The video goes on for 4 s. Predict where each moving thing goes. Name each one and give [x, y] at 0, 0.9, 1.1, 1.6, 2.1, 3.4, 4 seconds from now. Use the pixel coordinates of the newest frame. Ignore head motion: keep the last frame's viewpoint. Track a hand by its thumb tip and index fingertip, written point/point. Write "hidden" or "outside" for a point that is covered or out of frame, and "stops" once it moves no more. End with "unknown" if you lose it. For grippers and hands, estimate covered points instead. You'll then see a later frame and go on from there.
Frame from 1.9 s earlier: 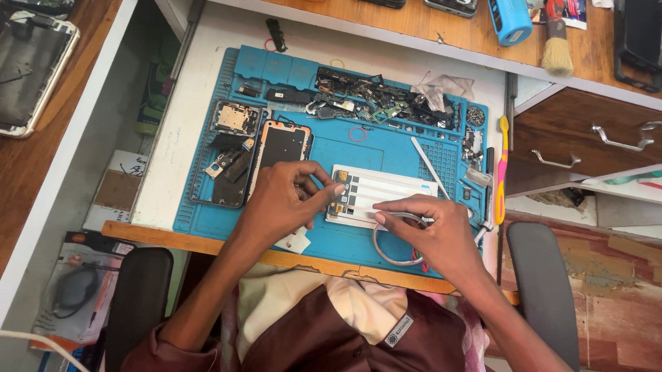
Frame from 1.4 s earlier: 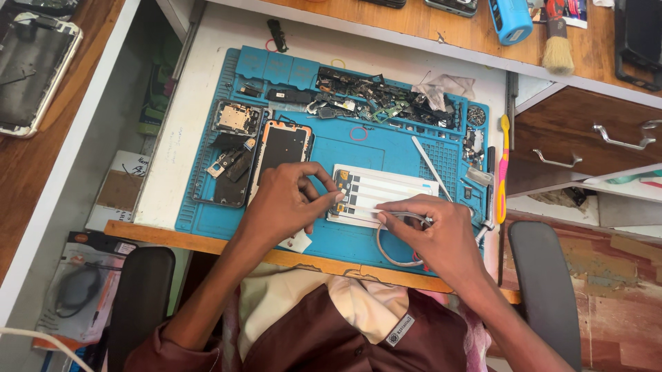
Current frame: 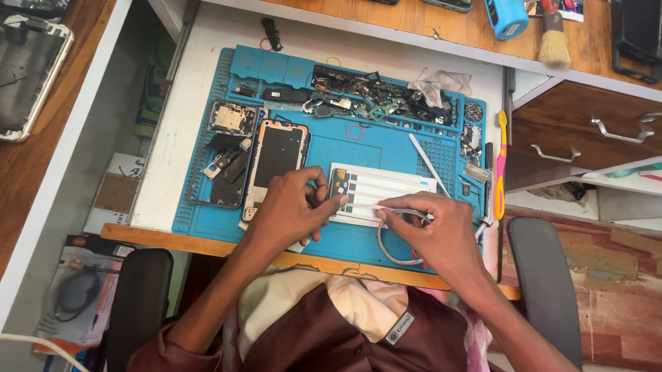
thin roll of white tape: [403, 238] [398, 238] [399, 237] [401, 237] [401, 239] [424, 237] [426, 238]
left hand: [345, 199]/[318, 206] [342, 196]/[319, 206] [340, 196]/[320, 205] [346, 199]/[322, 207] [348, 200]/[327, 206] [347, 201]/[327, 205] [346, 202]/[334, 196]
right hand: [383, 219]/[386, 206] [381, 217]/[382, 207] [382, 217]/[381, 206] [383, 216]/[385, 206] [381, 218]/[385, 206] [395, 233]/[389, 218] [394, 233]/[386, 217]

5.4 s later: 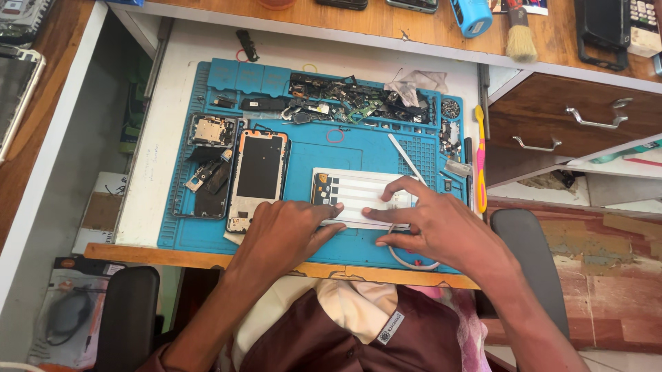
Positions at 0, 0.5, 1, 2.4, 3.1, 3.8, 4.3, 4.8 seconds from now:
thin roll of white tape: [414, 246] [430, 242] [440, 241] [452, 240] [451, 238] [454, 227] [424, 190] [386, 222]
left hand: [340, 230]/[335, 211] [340, 230]/[335, 211] [340, 228]/[336, 210] [402, 216]/[384, 238] [401, 216]/[381, 238] [400, 215]/[380, 235] [396, 225]/[392, 191] [361, 218]/[381, 212]
right hand: [379, 245]/[365, 213] [393, 237]/[383, 218] [409, 238]/[395, 221] [426, 217]/[428, 214] [426, 226]/[427, 218] [440, 235]/[438, 224] [435, 198]/[420, 185] [391, 245]/[389, 170]

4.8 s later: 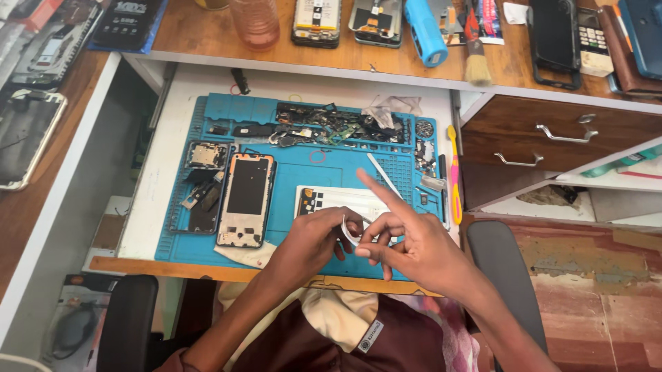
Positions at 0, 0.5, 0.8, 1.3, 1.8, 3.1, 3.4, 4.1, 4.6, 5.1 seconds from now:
thin roll of white tape: [359, 231] [342, 239] [342, 246] [341, 256] [335, 266] [341, 169] [317, 128] stops
left hand: [339, 229]/[357, 223] [332, 230]/[340, 221] [334, 244]/[328, 233] [338, 260]/[330, 247] [331, 272]/[329, 272] [284, 197]/[275, 184] [282, 195]/[278, 185] [270, 185]/[263, 172] [254, 180]/[231, 155] [275, 207]/[236, 158]
right hand: [360, 252]/[358, 183] [357, 252]/[355, 258] [365, 254]/[362, 261] [361, 258]/[365, 278] [354, 268]/[374, 286] [343, 202]/[345, 194] [309, 156]/[311, 143] [338, 246]/[335, 191] stops

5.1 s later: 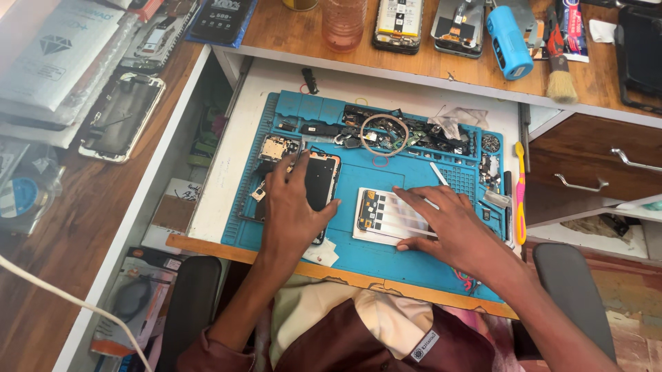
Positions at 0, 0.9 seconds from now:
left hand: [336, 206]/[304, 155] [351, 216]/[299, 139]
right hand: [399, 250]/[397, 192] [328, 188]/[343, 153]

